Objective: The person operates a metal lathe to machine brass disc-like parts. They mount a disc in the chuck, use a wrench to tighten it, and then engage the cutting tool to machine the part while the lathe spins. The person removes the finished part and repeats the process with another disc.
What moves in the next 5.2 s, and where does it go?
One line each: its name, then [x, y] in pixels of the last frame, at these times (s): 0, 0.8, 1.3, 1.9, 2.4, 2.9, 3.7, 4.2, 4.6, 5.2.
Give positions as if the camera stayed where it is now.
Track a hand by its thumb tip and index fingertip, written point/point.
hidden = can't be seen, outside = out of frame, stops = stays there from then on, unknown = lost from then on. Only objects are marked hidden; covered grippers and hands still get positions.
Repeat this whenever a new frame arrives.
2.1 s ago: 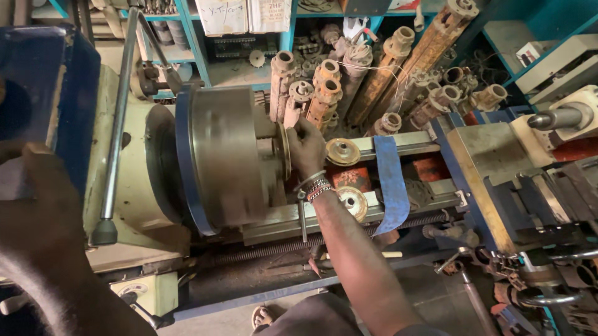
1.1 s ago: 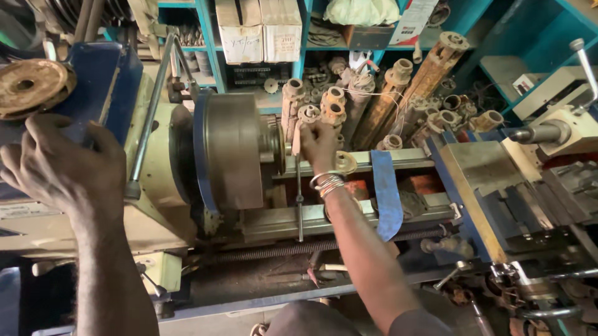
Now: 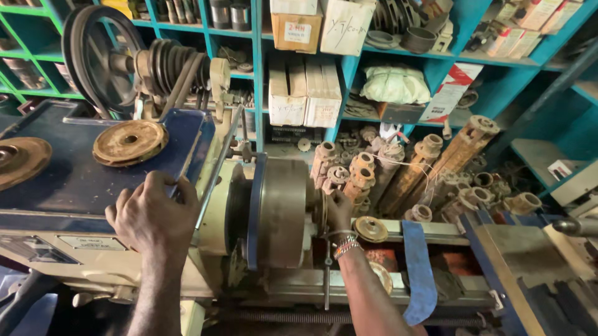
left hand: [175, 178]/[169, 185] [170, 191]/[171, 198] [175, 189]/[171, 197] [175, 187]/[172, 196] [175, 184]/[169, 195] [173, 186]/[163, 197] [177, 186]/[167, 195] [173, 187]/[169, 196] [175, 186]/[171, 194] [167, 188]/[168, 193]

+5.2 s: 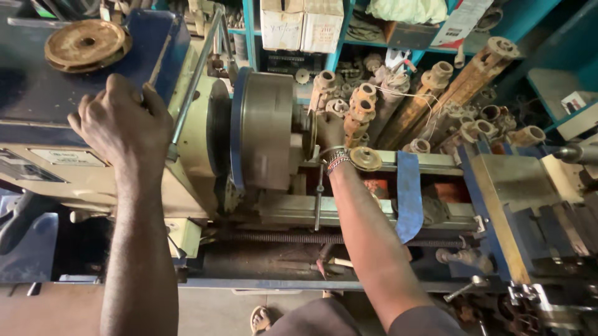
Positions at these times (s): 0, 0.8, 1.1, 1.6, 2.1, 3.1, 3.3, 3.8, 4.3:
small piece of sandpaper: hidden hidden hidden hidden hidden hidden [320, 141] [321, 132] [322, 127]
left hand: [129, 96]/[132, 102] [134, 95]/[135, 103] [135, 95]/[136, 102] [135, 99]/[134, 106] [140, 102]/[140, 107] [139, 102]/[144, 119] [133, 99]/[134, 117] [112, 101]/[112, 114] [119, 95]/[120, 106]
right hand: [315, 113]/[316, 121] [319, 116]/[320, 124] [339, 108]/[335, 116] [323, 114]/[325, 125] [322, 109]/[324, 120] [325, 119]/[318, 126] [330, 122]/[327, 128] [329, 140]/[327, 122] [330, 132]/[323, 127]

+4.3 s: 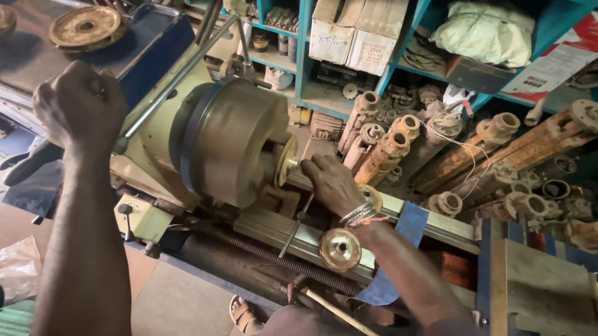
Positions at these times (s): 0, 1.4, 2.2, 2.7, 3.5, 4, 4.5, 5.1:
T-handle chuck wrench: [301, 216] [301, 216] [301, 216] [301, 216] [316, 207] [410, 161] [343, 130] [222, 81]
small piece of sandpaper: [305, 166] [304, 160] [305, 239] hidden hidden [307, 251] stops
left hand: [99, 86]/[99, 97] [102, 86]/[104, 96] [130, 208]/[85, 199] [153, 224]/[113, 207] [151, 230]/[117, 217] [152, 230]/[115, 218] [148, 227]/[108, 211] [149, 230]/[109, 214]
right hand: [311, 173]/[305, 167] [298, 170]/[312, 178] [317, 245]/[319, 242] [299, 240]/[305, 225] [306, 209]/[312, 204] [394, 164]/[415, 138] [334, 139]/[336, 123] [226, 88]/[220, 72]

